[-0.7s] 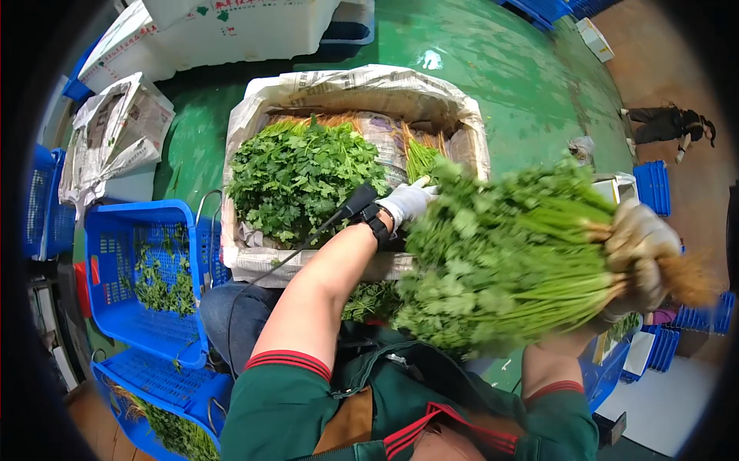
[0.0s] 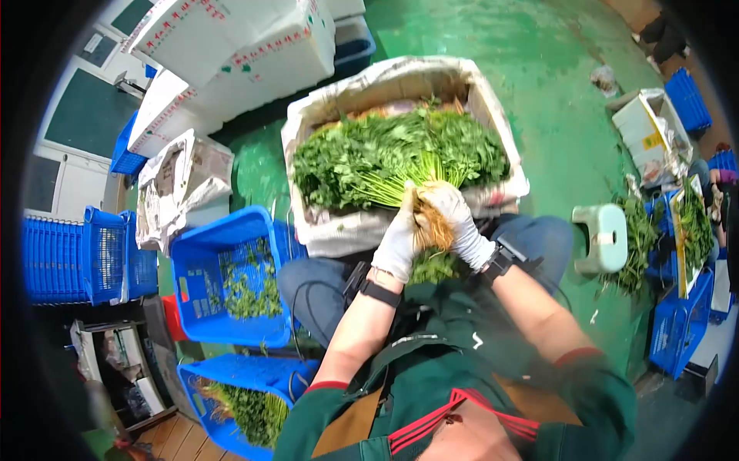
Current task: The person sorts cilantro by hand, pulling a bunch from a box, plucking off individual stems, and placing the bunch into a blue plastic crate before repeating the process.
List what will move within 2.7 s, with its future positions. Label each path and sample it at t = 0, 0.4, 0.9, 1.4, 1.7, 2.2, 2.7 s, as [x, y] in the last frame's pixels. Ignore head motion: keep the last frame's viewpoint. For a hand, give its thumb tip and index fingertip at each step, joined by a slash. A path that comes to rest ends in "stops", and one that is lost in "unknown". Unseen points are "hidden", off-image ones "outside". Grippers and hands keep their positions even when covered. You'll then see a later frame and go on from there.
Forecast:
bunch of cilantro with roots: [421, 171] [430, 187] [430, 189] [413, 199] [408, 194] [421, 182] [418, 193]
left hand: [408, 183]/[432, 182] [442, 217]/[448, 217] [439, 231]/[448, 229] [444, 231]/[449, 232] [447, 228]/[450, 227] [437, 225]/[438, 230] [444, 246]/[445, 247]
right hand: [423, 218]/[422, 193] [459, 254]/[458, 253] [449, 222]/[454, 223] [433, 259]/[446, 259] [454, 240]/[452, 256] [463, 208]/[439, 225] [441, 217]/[435, 213]

